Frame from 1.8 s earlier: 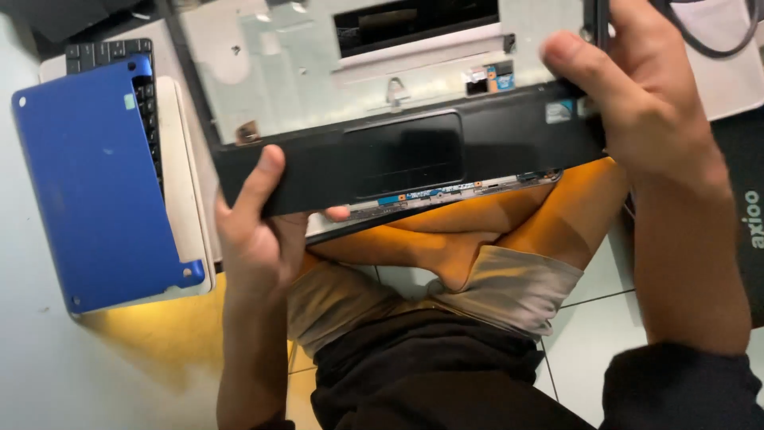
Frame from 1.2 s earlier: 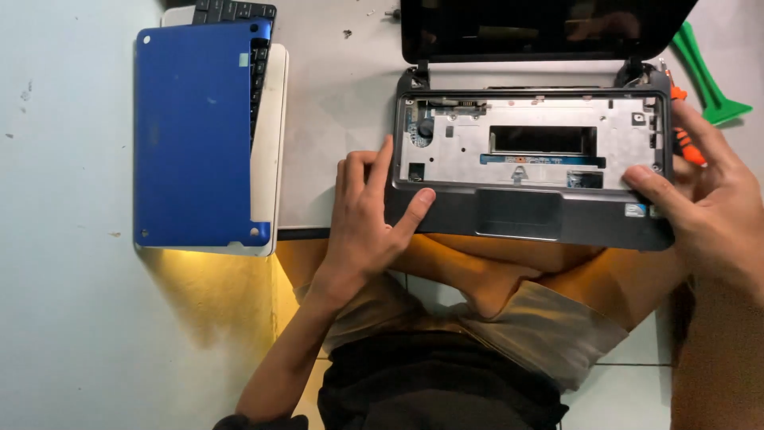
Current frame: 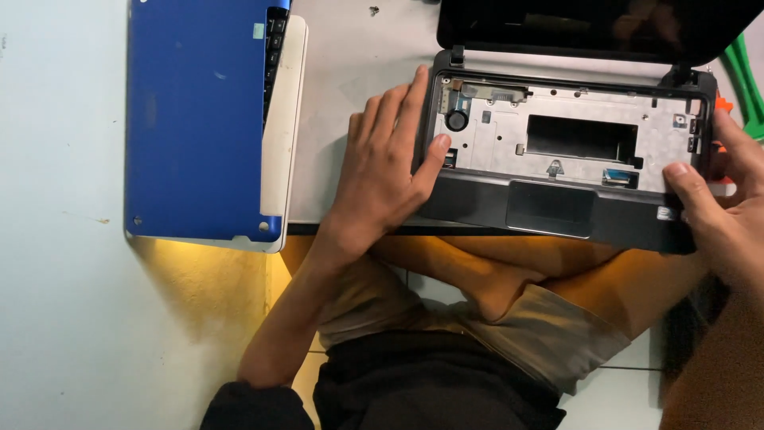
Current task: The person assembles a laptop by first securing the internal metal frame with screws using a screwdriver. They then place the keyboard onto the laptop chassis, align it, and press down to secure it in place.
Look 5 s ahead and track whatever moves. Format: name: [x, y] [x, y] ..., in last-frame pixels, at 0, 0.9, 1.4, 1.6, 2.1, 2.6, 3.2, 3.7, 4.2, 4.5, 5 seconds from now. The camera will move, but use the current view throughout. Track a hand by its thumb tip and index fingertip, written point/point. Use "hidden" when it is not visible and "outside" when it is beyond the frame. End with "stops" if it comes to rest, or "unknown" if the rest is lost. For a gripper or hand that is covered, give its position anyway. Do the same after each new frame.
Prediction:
black laptop palmrest with metal frame: [563, 161] [565, 156] [564, 155] [566, 159] [576, 166] [588, 160] [576, 162] [560, 172] [563, 162] [555, 163] [538, 163]
left hand: [446, 141]/[428, 77] [508, 186]/[465, 81] [515, 200]/[486, 93] [524, 235]/[543, 156] [519, 233]/[548, 201] [480, 194]/[514, 200] [450, 208]/[481, 200] [451, 230]/[470, 204] [445, 140]/[435, 84] [421, 122]/[417, 82] [422, 120]/[416, 80]
right hand: [673, 164]/[709, 107] [608, 179]/[703, 116] [612, 175]/[699, 111] [607, 184]/[652, 113] [603, 237]/[610, 200] [609, 235]/[624, 196] [623, 243]/[631, 207] [566, 140]/[586, 98] [548, 144]/[573, 91] [482, 157]/[473, 95] [450, 153]/[443, 92]

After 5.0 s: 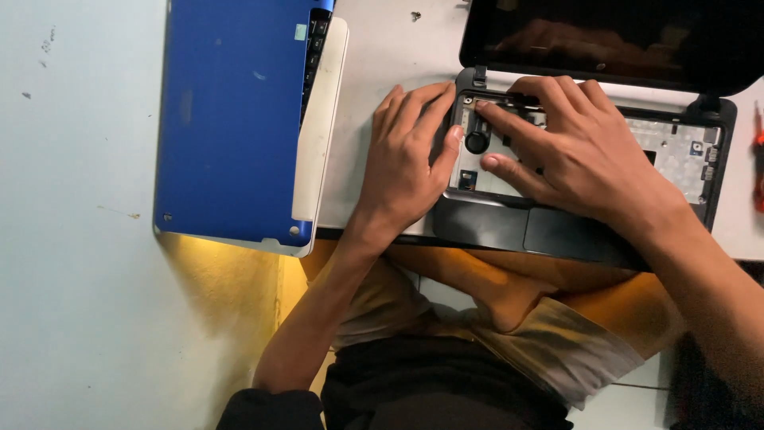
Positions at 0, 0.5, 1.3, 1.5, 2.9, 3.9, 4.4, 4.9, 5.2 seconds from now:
orange and black screwdriver: [759, 165] [759, 165] [759, 165] [759, 165] [759, 165] [757, 152] [740, 121] [496, 21] [499, 22]
left hand: [457, 128]/[455, 89] [454, 128]/[452, 87] [470, 130]/[465, 84] [490, 124]/[469, 70] [547, 276]/[556, 156] [545, 225]/[581, 232] [503, 208]/[494, 141] [487, 192]/[471, 139] [485, 190]/[475, 139]
right hand: [484, 161]/[481, 102] [492, 164]/[478, 100] [485, 168]/[491, 90] [497, 152]/[487, 93] [652, 177]/[678, 109] [748, 174]/[743, 174] [675, 110]/[698, 90] [474, 16]/[484, 12] [477, 15]/[490, 9]

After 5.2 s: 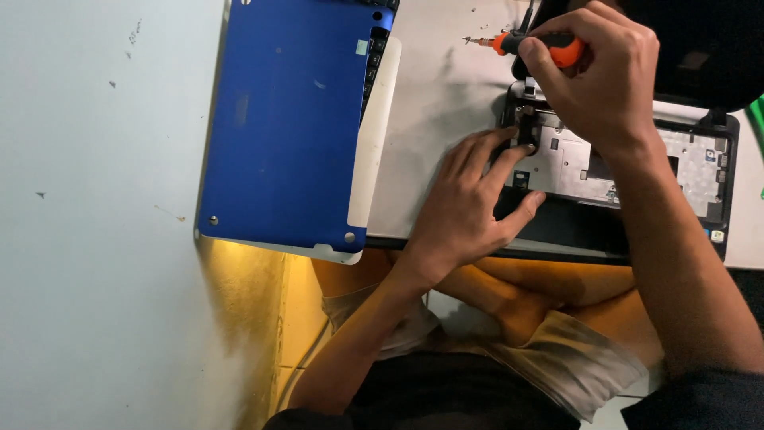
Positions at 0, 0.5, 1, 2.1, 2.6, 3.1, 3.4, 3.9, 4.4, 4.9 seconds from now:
orange and black screwdriver: [537, 48] [625, 83] [657, 78] [653, 119] [645, 127] [645, 129] [634, 127] [645, 129] [662, 122] [663, 129]
tiny dark screw: [467, 39] [527, 78] [554, 72] [548, 138] [545, 148] [546, 149] [543, 151] [550, 152] [555, 161] [549, 144]
left hand: [539, 196]/[529, 149] [706, 328]/[725, 284] outside [551, 162]/[554, 141] [556, 156]/[553, 146] [552, 156]/[556, 151] [533, 141]/[541, 130] [556, 158]/[561, 148] [552, 169]/[567, 159] [555, 151]/[563, 143]
right hand: [529, 39]/[539, 35] [637, 71]/[627, 74] [673, 65]/[656, 68] [656, 106]/[653, 113] [644, 113]/[640, 120] [644, 116]/[642, 123] [631, 113]/[635, 118] [640, 114]/[644, 122] [665, 98]/[660, 110] [670, 107]/[659, 114]

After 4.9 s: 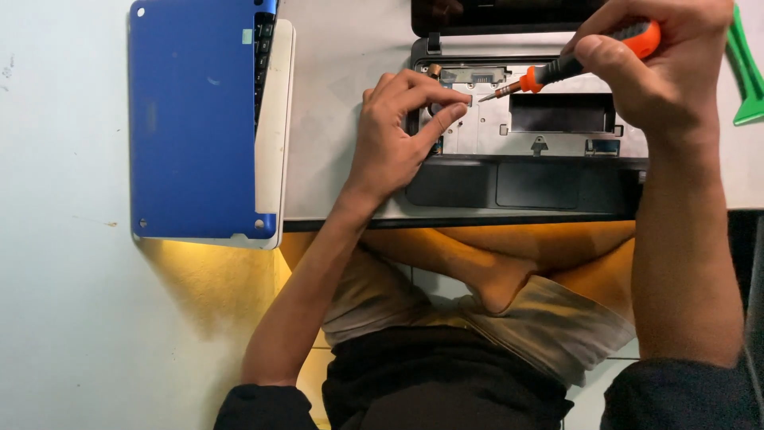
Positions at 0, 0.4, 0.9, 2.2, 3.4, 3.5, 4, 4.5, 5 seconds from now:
orange and black screwdriver: [579, 64] [558, 66] [546, 58] outside outside outside [762, 121] [747, 113] [741, 110]
tiny dark screw: [469, 102] [467, 103] [451, 90] [692, 131] [672, 132] [673, 131] [679, 129] hidden hidden
left hand: [461, 110]/[466, 99] [460, 108]/[463, 100] [444, 98]/[449, 89] [660, 136]/[683, 102] [610, 183]/[658, 116] stops
right hand: [583, 38]/[577, 48] [553, 44]/[558, 53] [540, 62]/[551, 36] outside [734, 111]/outside [736, 107]/outside [720, 109]/outside [709, 112]/[754, 100] [713, 118]/outside

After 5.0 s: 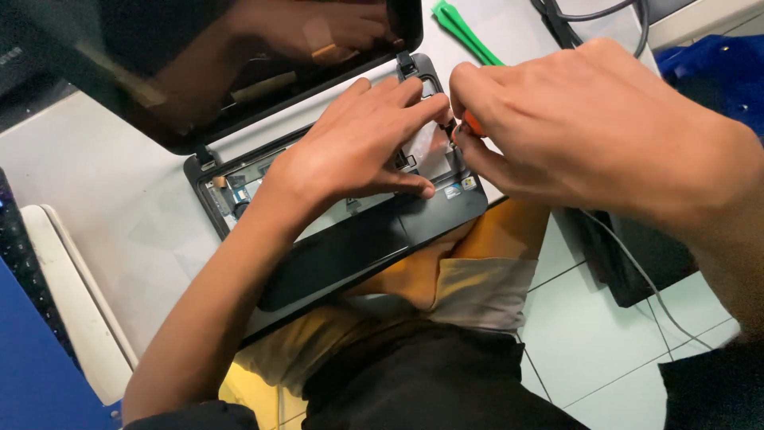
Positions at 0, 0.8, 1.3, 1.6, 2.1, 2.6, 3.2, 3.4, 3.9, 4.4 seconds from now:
orange and black screwdriver: [473, 124] [482, 116] [490, 97] [501, 114] [497, 94] [505, 121] [469, 113] [482, 112] [483, 92] [480, 109]
left hand: [428, 194]/[434, 128] [411, 145]/[440, 121] [470, 155]/[474, 140] [473, 137]/[489, 138] [470, 147]/[475, 134] [473, 159]/[456, 140] [456, 132]/[452, 141] [464, 149]/[449, 138] [467, 140]/[469, 145] [461, 135]/[465, 141]
right hand: [456, 139]/[498, 109] [471, 120]/[509, 95] [460, 88]/[509, 70] [476, 123]/[487, 68] [469, 91]/[538, 77] [455, 105]/[553, 126] [456, 135]/[481, 102] [422, 117]/[537, 124] [464, 100]/[507, 69] [471, 125]/[506, 102]

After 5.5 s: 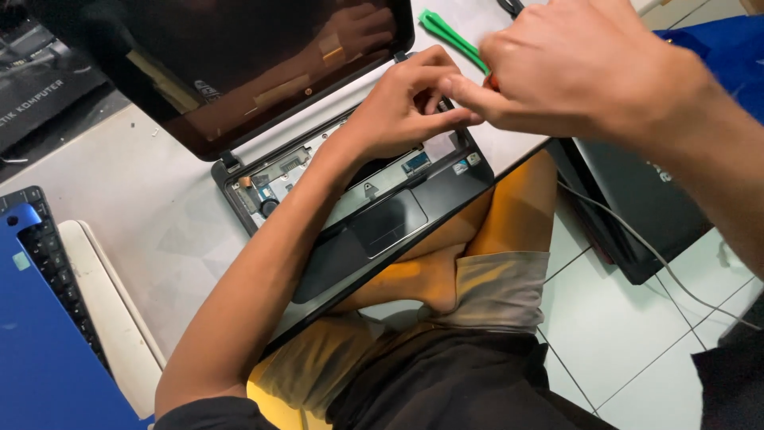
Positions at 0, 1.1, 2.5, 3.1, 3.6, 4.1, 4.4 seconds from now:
orange and black screwdriver: [489, 84] [489, 85] [478, 86] [484, 98] [421, 129] [363, 167] [368, 166]
left hand: [480, 117]/[460, 108] [479, 117]/[472, 104] [441, 107]/[474, 102] [442, 106]/[468, 107] [252, 166]/[260, 172] [282, 202]/[276, 195] [288, 202]/[283, 197]
right hand: [442, 84]/[523, 82] [478, 96]/[492, 69] [461, 98]/[500, 80] [472, 117]/[499, 91] [415, 156]/[410, 116] [360, 175]/[358, 158] [366, 173]/[364, 154]

